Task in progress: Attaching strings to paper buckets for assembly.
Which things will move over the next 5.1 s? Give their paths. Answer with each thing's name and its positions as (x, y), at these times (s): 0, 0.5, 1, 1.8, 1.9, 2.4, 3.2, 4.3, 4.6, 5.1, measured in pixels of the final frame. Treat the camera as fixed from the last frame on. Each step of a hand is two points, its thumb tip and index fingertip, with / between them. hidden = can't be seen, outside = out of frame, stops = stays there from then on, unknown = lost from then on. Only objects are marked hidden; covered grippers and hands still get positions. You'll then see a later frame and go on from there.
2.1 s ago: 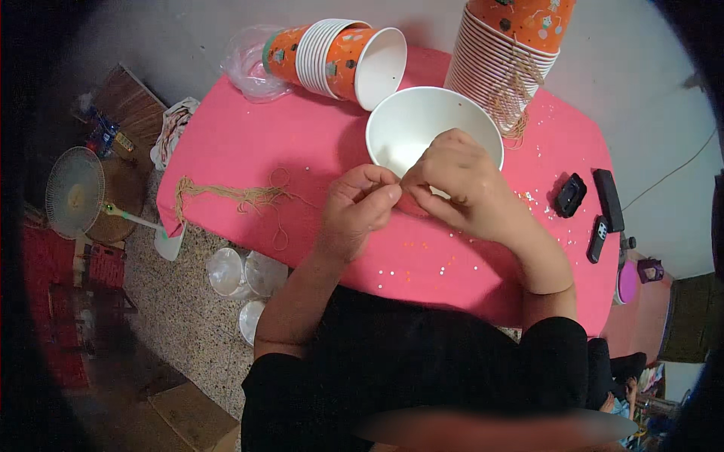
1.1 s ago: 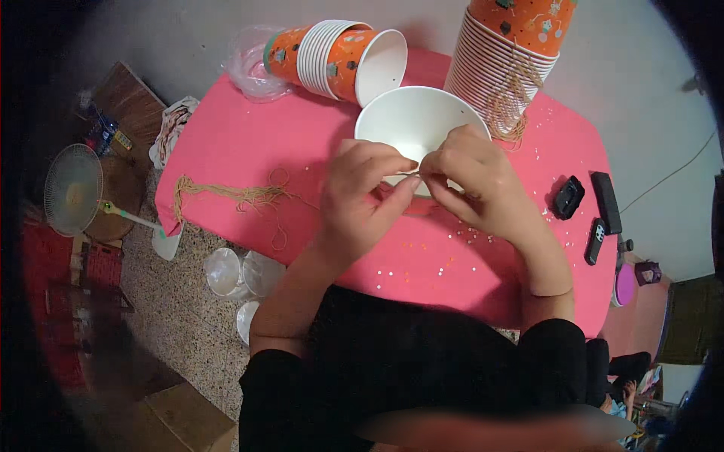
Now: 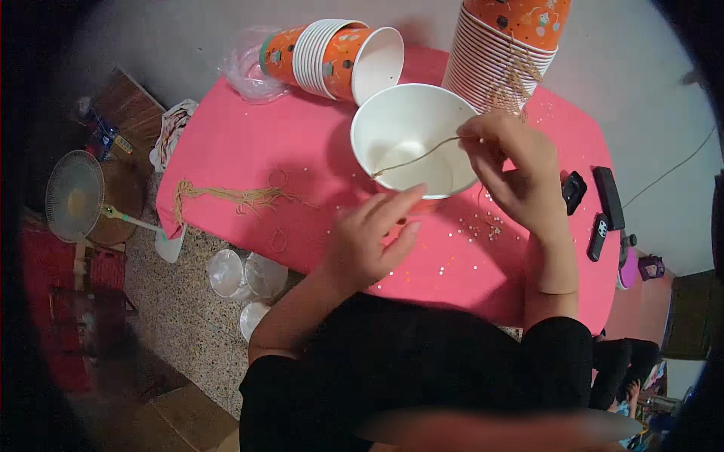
orange Halloween paper bucket: (416, 145) (390, 156) (389, 154) (389, 154) (389, 154) (393, 152) (426, 139) (449, 157) stops
piece of tan twine: (443, 142) (448, 158) (446, 169) (425, 123) (430, 126) (438, 123) (485, 137) (405, 200) (407, 202) (407, 191)
left hand: (405, 218)/(412, 195) (333, 119)/(331, 109) (391, 211)/(399, 204) (402, 203)/(398, 195) (403, 204)/(399, 195) (382, 218)/(386, 202) (377, 227)/(392, 211) (391, 205)/(390, 196) (394, 203)/(391, 197) (372, 180)/(377, 170)
right hand: (471, 149)/(471, 136) (511, 218)/(506, 206) (512, 144)/(505, 127) (427, 208)/(401, 177) (429, 202)/(412, 187) (436, 193)/(433, 188) (434, 211)/(437, 206) (429, 202)/(422, 197) (433, 199)/(425, 193) (424, 193)/(418, 179)

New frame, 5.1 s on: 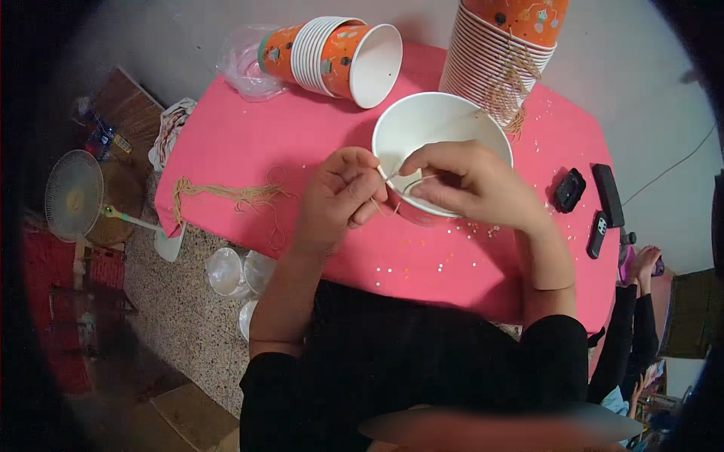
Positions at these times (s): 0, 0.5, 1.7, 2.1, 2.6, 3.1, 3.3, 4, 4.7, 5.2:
piece of tan twine: (405, 186) (410, 189) (417, 188) (402, 199) (396, 197) (405, 201) (403, 196) (396, 198) (404, 190) (410, 182)
left hand: (370, 175)/(375, 166) (389, 187)/(392, 189) (391, 197)/(394, 192) (393, 201)/(397, 198) (399, 201)/(396, 197) (396, 198)/(394, 194) (389, 194)/(388, 192) (385, 189)/(389, 194) (389, 196)/(394, 190) (389, 193)/(393, 187)
right hand: (422, 189)/(416, 175) (432, 181)/(424, 169) (434, 182)/(438, 177) (408, 197)/(414, 188) (410, 197)/(421, 194) (408, 196)/(428, 197) (412, 197)/(424, 194) (408, 204)/(412, 194) (416, 196)/(425, 182) (429, 187)/(433, 172)

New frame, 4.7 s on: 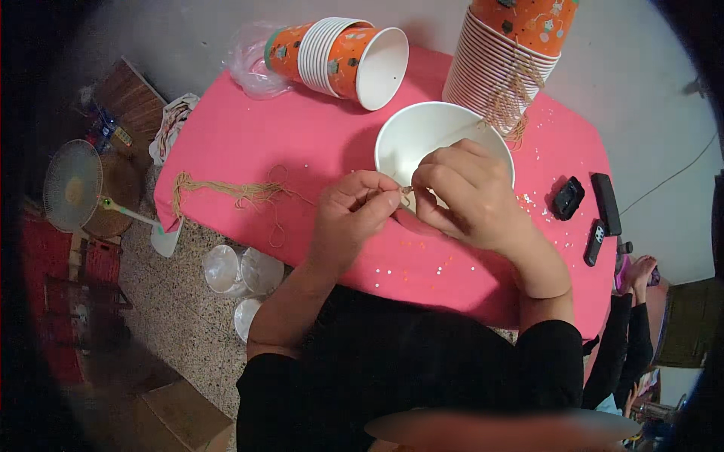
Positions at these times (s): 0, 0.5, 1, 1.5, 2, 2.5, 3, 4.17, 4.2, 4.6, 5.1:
orange Halloween paper bucket: (443, 158) (438, 163) (440, 165) (440, 162) (435, 170) (444, 168) (417, 165) (527, 11) (524, 14) (522, 16) (518, 18)
piece of tan twine: (407, 192) (413, 185) (410, 184) (411, 194) (444, 178) (478, 147) (422, 113) hidden hidden hidden hidden
left hand: (392, 198)/(397, 193) (392, 195)/(397, 189) (384, 190)/(388, 190) (402, 204)/(400, 194) (390, 204)/(389, 199) (391, 211)/(391, 198) (340, 137)/(341, 132) (385, 173)/(386, 170) (385, 174)/(385, 171) (377, 165)/(378, 161) (341, 71)/(334, 61)
right hand: (419, 199)/(429, 185) (432, 190)/(437, 175) (421, 194)/(422, 176) (426, 203)/(425, 195) (477, 186)/(475, 161) (517, 133)/(523, 120) (500, 194)/(501, 144) outside outside outside (351, 72)/(361, 71)

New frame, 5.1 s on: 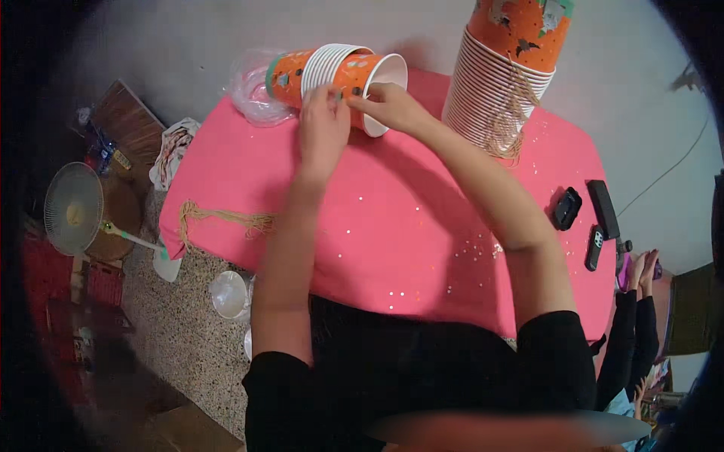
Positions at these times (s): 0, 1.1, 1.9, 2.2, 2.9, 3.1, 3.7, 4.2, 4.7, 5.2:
orange Halloween paper bucket: (370, 92) (431, 174) (429, 175) (429, 175) (427, 176) (436, 179) (445, 169) (403, 183) (409, 181) (410, 171)
piece of tan twine: hidden (290, 208) (308, 246) (317, 246) (319, 245) (317, 244) (311, 243) (314, 246) stops
left hand: (343, 100)/(336, 91) (313, 231)/(311, 224) (385, 265)/(389, 254) (399, 269)/(396, 265) (395, 240)/(392, 240) (383, 238)/(380, 239) (380, 232)/(375, 233) (390, 224)/(385, 225) (393, 219)/(387, 220) (393, 215)/(387, 216)
right hand: (353, 102)/(362, 99) (408, 221)/(407, 199) (411, 272)/(409, 261) (437, 277)/(436, 265) (466, 233)/(453, 218) (491, 219)/(477, 202) (431, 200)/(419, 180) (436, 189)/(411, 171) (451, 191)/(441, 183) (455, 198)/(445, 192)

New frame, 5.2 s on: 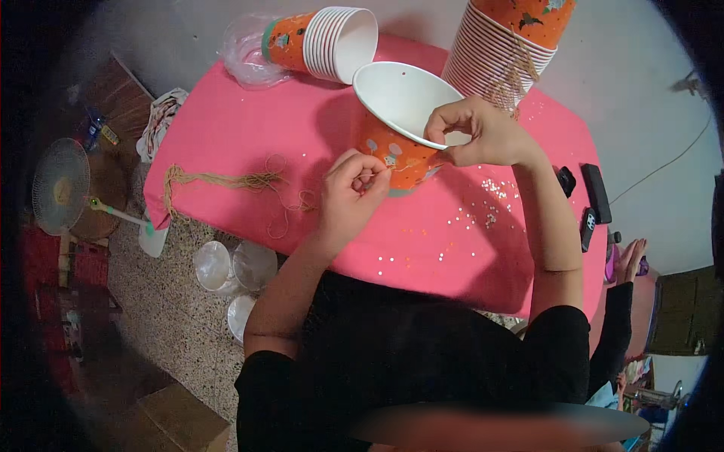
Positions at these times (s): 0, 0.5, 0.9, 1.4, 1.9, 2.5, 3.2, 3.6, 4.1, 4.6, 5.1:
orange Halloween paper bucket: (407, 128) (403, 119) (402, 115) (401, 115) (408, 119) (409, 120) (424, 125) (424, 125) (424, 125) (429, 128) (418, 126)
piece of tan twine: (307, 201) (305, 201) (305, 202) (306, 200) (307, 200) (308, 200) (392, 139) (474, 146) (459, 177) (410, 168) (411, 165)
left hand: (386, 174)/(380, 174) (384, 172)/(377, 173) (373, 168)/(371, 167) (378, 168)/(374, 167) (382, 167)/(377, 169) (384, 158)/(378, 163) (373, 165)/(370, 151) (356, 161)/(369, 156) (362, 192)/(376, 180) (362, 177)/(364, 167) (360, 146)/(363, 141)
right hand: (452, 158)/(442, 151) (445, 161)/(436, 155) (423, 162)/(426, 155) (427, 157)/(418, 148) (421, 159)/(409, 145) (410, 143)/(403, 138) (492, 82)/(488, 84) (673, 141)/(668, 134) (578, 242)/(578, 216) (454, 174)/(454, 164) (437, 168)/(434, 160)

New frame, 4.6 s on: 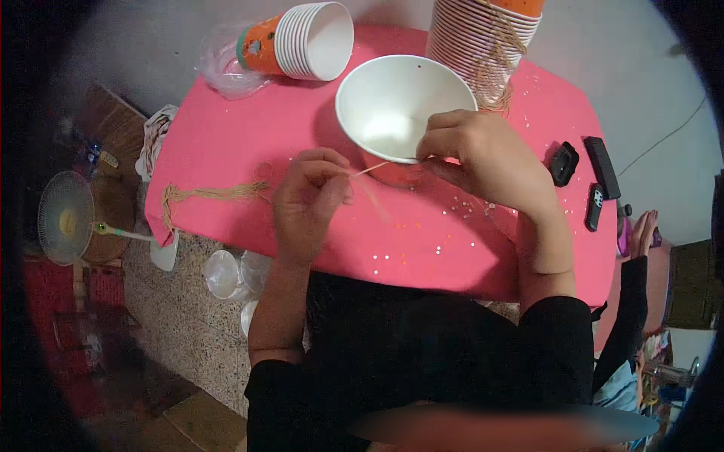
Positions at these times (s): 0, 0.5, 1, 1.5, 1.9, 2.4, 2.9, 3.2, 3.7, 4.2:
orange Halloween paper bucket: (405, 119) (392, 119) (386, 124) stops
piece of tan twine: (390, 164) (388, 162) (392, 160) (401, 161) (413, 194) (410, 201) (394, 201) (391, 197) (365, 179) (367, 168)
left hand: (341, 179)/(342, 169) (331, 149)/(334, 144) (380, 168)/(385, 165) (370, 163)/(376, 160) (370, 179)/(373, 173) (372, 182)/(373, 178) (372, 184)/(368, 182) (366, 181)/(363, 179) (349, 174)/(352, 180) (351, 175)/(355, 172)
right hand: (438, 164)/(437, 154) (417, 161)/(413, 153) (408, 137)/(403, 130) (407, 151)/(405, 143) (393, 167)/(396, 157) (382, 174)/(383, 167) (382, 176)/(390, 169) (380, 179)/(393, 171) (377, 180)/(376, 172) (376, 168)/(378, 158)

